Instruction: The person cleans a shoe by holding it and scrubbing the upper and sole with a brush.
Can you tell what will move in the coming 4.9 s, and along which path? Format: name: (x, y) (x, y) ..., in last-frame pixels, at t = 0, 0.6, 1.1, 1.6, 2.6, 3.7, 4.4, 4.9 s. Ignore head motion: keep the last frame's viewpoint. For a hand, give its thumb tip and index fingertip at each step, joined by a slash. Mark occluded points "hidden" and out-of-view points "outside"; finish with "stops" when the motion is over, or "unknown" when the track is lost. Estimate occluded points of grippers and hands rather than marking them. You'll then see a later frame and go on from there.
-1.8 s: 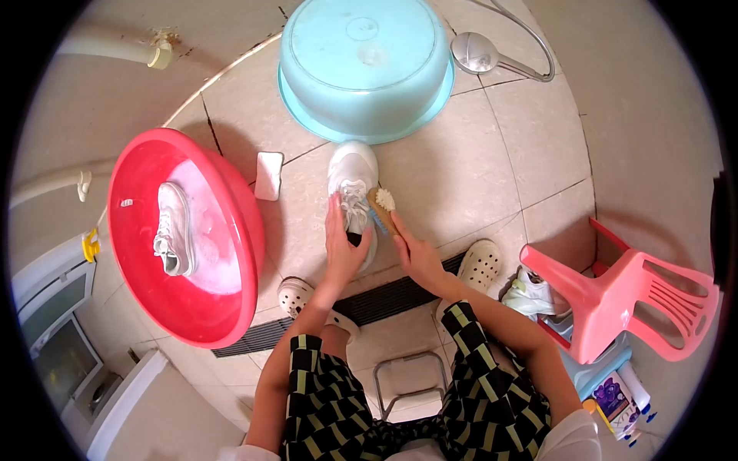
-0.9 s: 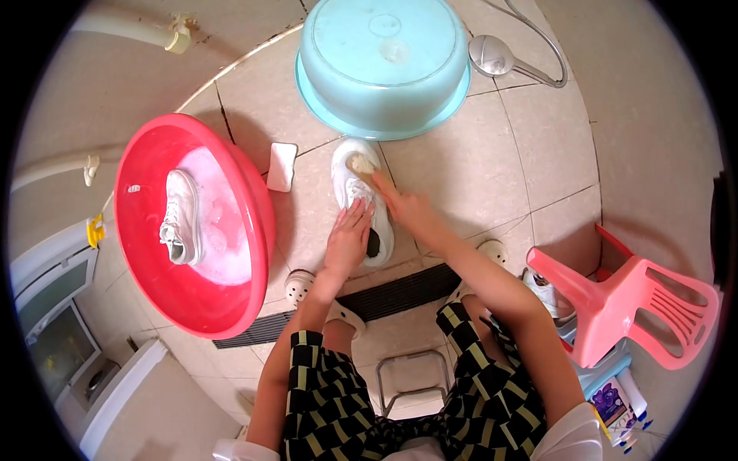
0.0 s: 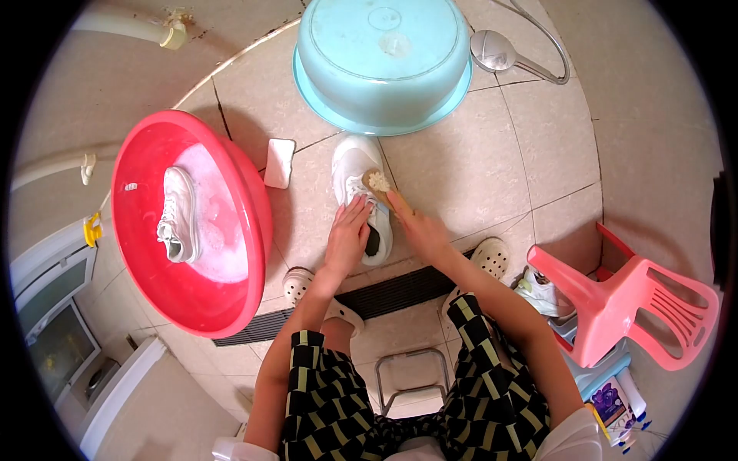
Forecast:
wooden scrub brush with blue bristles: (385, 195) (348, 135) (368, 169) (394, 205) (339, 140) (387, 192) (350, 157) (342, 161)
right hand: (400, 220)/(393, 192) (375, 165)/(357, 131) (390, 197)/(373, 163) (404, 230)/(400, 203) (367, 169)/(346, 136) (408, 218)/(394, 187) (380, 183)/(354, 152) (367, 185)/(346, 152)

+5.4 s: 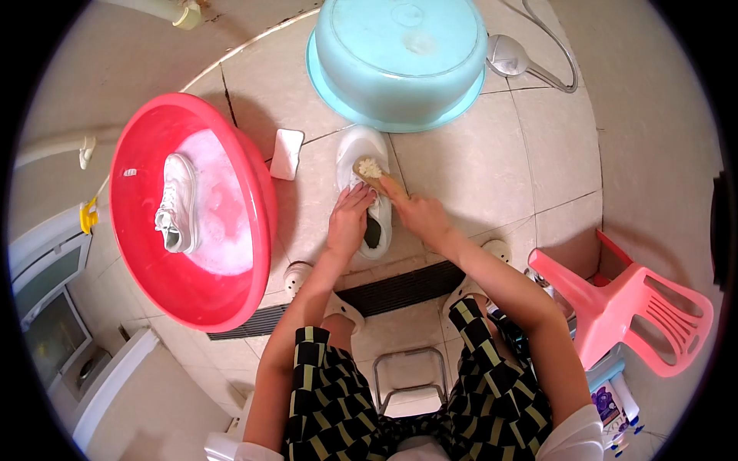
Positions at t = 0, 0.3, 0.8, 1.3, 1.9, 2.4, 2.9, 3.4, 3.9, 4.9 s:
wooden scrub brush with blue bristles: (378, 181) (394, 194) (366, 169) (357, 156) (343, 137) (337, 177) (337, 139) (374, 142) (428, 190) (421, 168)
left hand: (364, 206)/(374, 192) (363, 205)/(372, 194) (362, 205)/(374, 194) (362, 205)/(373, 189) (361, 204)/(371, 187) (369, 207)/(369, 195) (362, 205)/(370, 189) (359, 213)/(371, 199) (345, 217)/(367, 212) (375, 220)/(379, 172)
right hand: (403, 208)/(387, 176) (411, 219)/(399, 191) (395, 192)/(368, 166) (385, 185)/(362, 154) (368, 167)/(347, 131) (358, 198)/(337, 173) (358, 162)/(339, 131) (389, 165)/(380, 136) (432, 205)/(432, 188) (429, 184)/(428, 163)

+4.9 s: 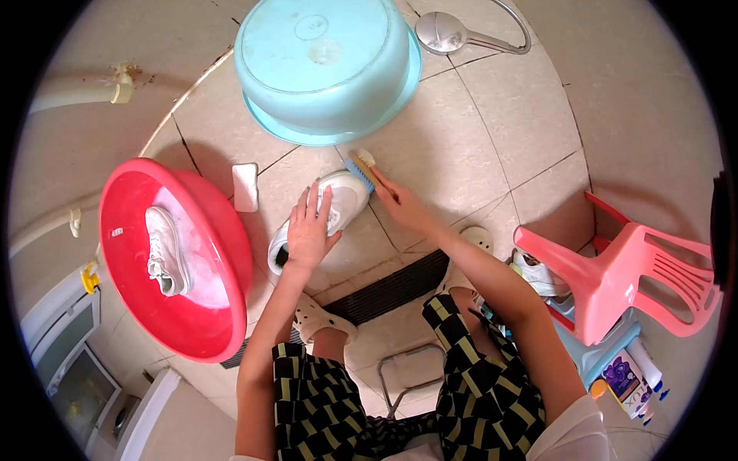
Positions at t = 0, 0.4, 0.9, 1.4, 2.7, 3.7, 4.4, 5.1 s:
wooden scrub brush with blue bristles: (368, 174) (363, 163) (387, 211) (372, 181) (379, 193) (361, 173) (328, 173) (379, 197)
right hand: (378, 188)/(375, 166) (375, 181)/(369, 166) (396, 230)/(393, 208) (382, 201)/(382, 179) (388, 216)/(387, 189) (376, 188)/(372, 166) (344, 182)/(331, 168) (390, 219)/(387, 194)

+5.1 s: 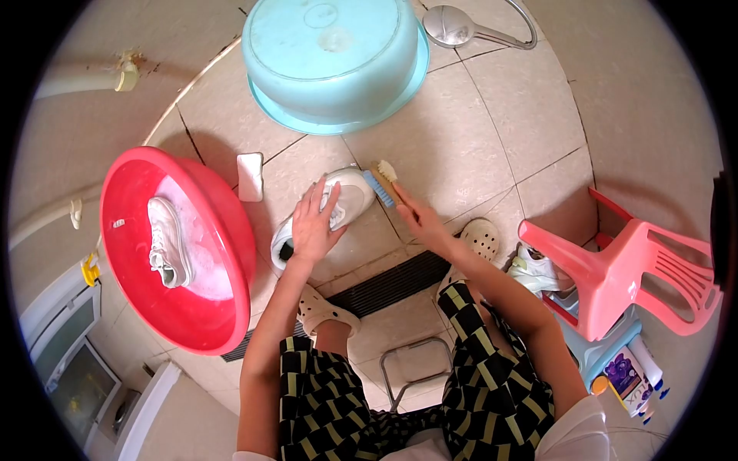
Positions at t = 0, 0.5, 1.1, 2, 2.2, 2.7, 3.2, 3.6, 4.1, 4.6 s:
wooden scrub brush with blue bristles: (386, 187) (367, 175) (367, 178) (355, 187) (330, 164) (331, 171) (358, 216) (348, 197) (330, 172) (329, 154)
left hand: (343, 227)/(339, 184) (347, 212)/(322, 177) (345, 206)/(316, 179) (347, 212)/(311, 182) (346, 213)/(311, 183) (340, 204)/(308, 184) (328, 208)/(306, 184) (327, 209)/(307, 185) (329, 207)/(305, 185) (345, 212)/(297, 184)
right hand: (397, 209)/(394, 184) (372, 202)/(375, 174) (374, 202)/(377, 175) (359, 211)/(363, 182) (343, 188)/(342, 159) (347, 195)/(339, 168) (371, 237)/(363, 212) (359, 220)/(355, 192) (343, 198)/(339, 169) (340, 176)/(336, 148)

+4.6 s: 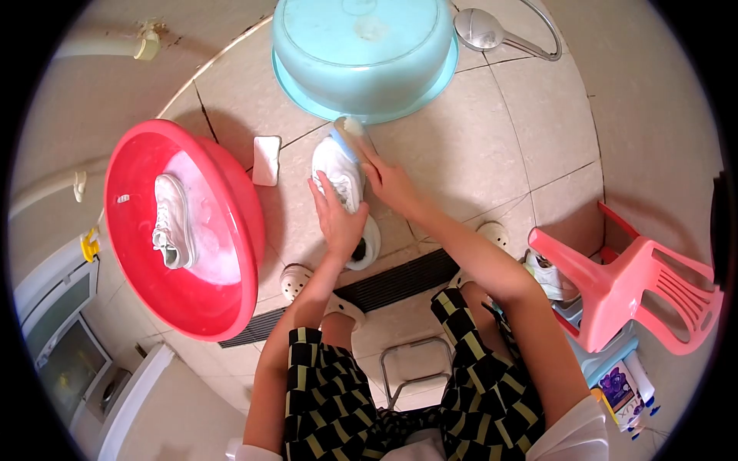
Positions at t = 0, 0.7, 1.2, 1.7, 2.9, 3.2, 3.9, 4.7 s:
white sneaker: (346, 201) (340, 205) (331, 209) (330, 210) (329, 210) (329, 208) stops
wooden scrub brush with blue bristles: (353, 143) (365, 200) (359, 212) (316, 148) (357, 228) (347, 206) (327, 165) (370, 222)
left hand: (363, 204)/(317, 171) (344, 208)/(304, 178) (332, 214)/(300, 183) (332, 212)/(298, 182) (324, 212)/(295, 185) unknown
right hand: (363, 167)/(361, 138) (377, 227)/(378, 199) (369, 237)/(368, 209) (334, 178)/(332, 147) (371, 251)/(366, 222) (361, 232)/(357, 203) (342, 195)/(338, 164) (384, 247)/(379, 216)

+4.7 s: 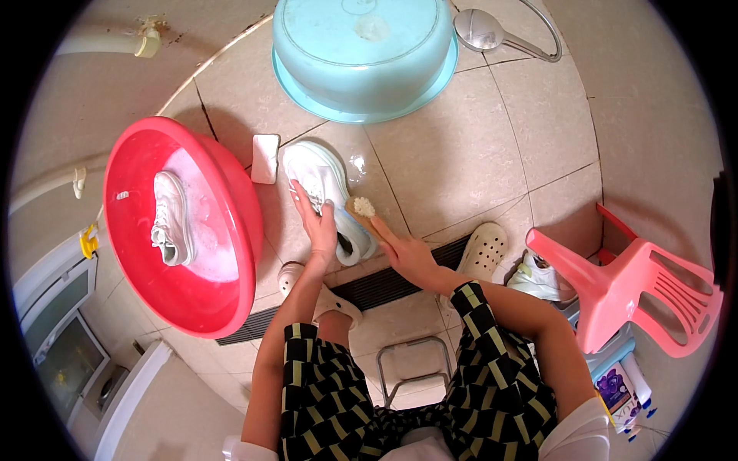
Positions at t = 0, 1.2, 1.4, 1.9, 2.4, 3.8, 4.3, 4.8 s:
wooden scrub brush with blue bristles: (367, 221) (315, 160) (327, 160) (354, 200) (366, 212) (354, 200) (373, 231) (347, 189)
right hand: (381, 246)/(377, 215) (332, 190)/(326, 158) (340, 185)/(334, 156) (367, 223)/(362, 192) (377, 238)/(374, 208) (368, 223)/(363, 194) (385, 255)/(380, 227) (357, 216)/(358, 186)

